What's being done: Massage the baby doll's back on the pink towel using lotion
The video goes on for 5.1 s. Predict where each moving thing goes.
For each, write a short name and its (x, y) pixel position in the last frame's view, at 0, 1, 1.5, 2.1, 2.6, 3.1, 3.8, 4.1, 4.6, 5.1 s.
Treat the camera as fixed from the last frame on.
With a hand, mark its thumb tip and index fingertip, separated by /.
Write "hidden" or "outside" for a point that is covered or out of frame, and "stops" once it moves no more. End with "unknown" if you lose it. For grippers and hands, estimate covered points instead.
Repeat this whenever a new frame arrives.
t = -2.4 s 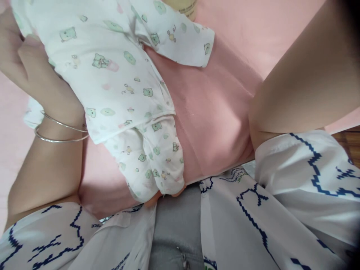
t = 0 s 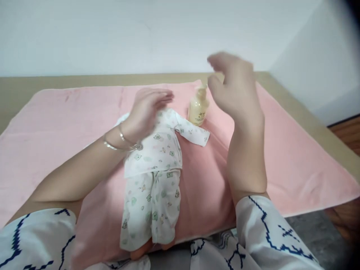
left hand: (165, 93)/(171, 93) (117, 106)/(139, 106) (115, 113)/(133, 113) unknown
right hand: (216, 59)/(209, 60) (191, 87)/(195, 97) (131, 118)/(138, 96) (24, 244)/(15, 146) (42, 235)/(1, 144) (66, 205)/(50, 138) (52, 203)/(67, 140) (66, 203)/(73, 144) (86, 189)/(73, 150) (88, 187)/(81, 152)

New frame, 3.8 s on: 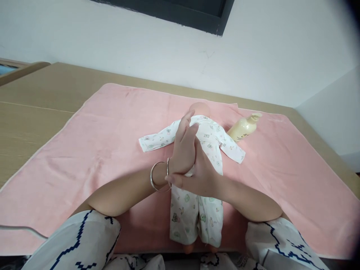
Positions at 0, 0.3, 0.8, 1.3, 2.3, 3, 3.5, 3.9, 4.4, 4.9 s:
left hand: (196, 122)/(197, 111) (199, 124)/(203, 114) (196, 124)/(201, 117) (193, 120)/(197, 113) (189, 119)/(192, 113) (192, 128)/(189, 113) (224, 173)/(223, 136) (198, 124)/(198, 110) (190, 123)/(194, 121) (192, 125)/(193, 119)
right hand: (166, 177)/(178, 132) (165, 180)/(178, 136) (176, 173)/(177, 141) (177, 172)/(178, 143) (176, 169)/(177, 144) (167, 186)/(173, 140) (184, 189)/(205, 132) (204, 133)/(202, 111) (196, 131)/(199, 120) (194, 138)/(193, 125)

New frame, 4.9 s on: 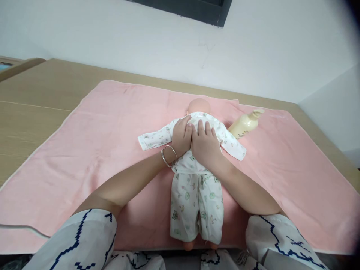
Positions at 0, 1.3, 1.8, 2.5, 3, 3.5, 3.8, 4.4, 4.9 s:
left hand: (191, 122)/(193, 116) (193, 124)/(193, 117) (191, 125)/(192, 119) (189, 126)/(195, 117) (194, 131)/(199, 117) (198, 129)/(196, 121) (199, 131)/(196, 123) stops
right hand: (194, 136)/(193, 122) outside/(214, 258) unknown

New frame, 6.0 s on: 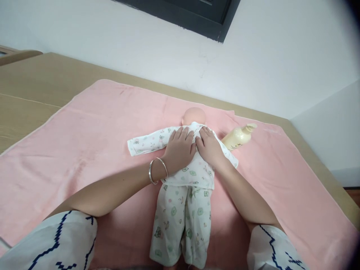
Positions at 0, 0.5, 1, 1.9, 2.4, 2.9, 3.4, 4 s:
left hand: (193, 143)/(193, 132) (190, 138)/(191, 128) (185, 138)/(187, 124) (186, 136)/(189, 128) (221, 137)/(222, 133) (232, 114)/(236, 117) (207, 120)/(212, 120) (186, 121)/(200, 124)
right hand: (197, 137)/(196, 130) (196, 137)/(196, 127) (195, 141)/(189, 130) (194, 143)/(188, 136) (281, 142)/(269, 128) (256, 133)/(245, 129) (249, 133)/(244, 132) (193, 135)/(193, 118)

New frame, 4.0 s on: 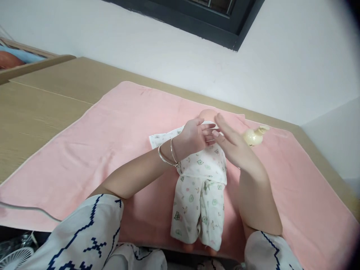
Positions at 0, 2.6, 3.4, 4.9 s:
left hand: (205, 120)/(217, 124) (225, 148)/(246, 151) (197, 131)/(202, 127) (199, 132)/(204, 128)
right hand: (214, 132)/(212, 117) (206, 155)/(207, 122) (202, 135)/(206, 123) (205, 133)/(210, 126)

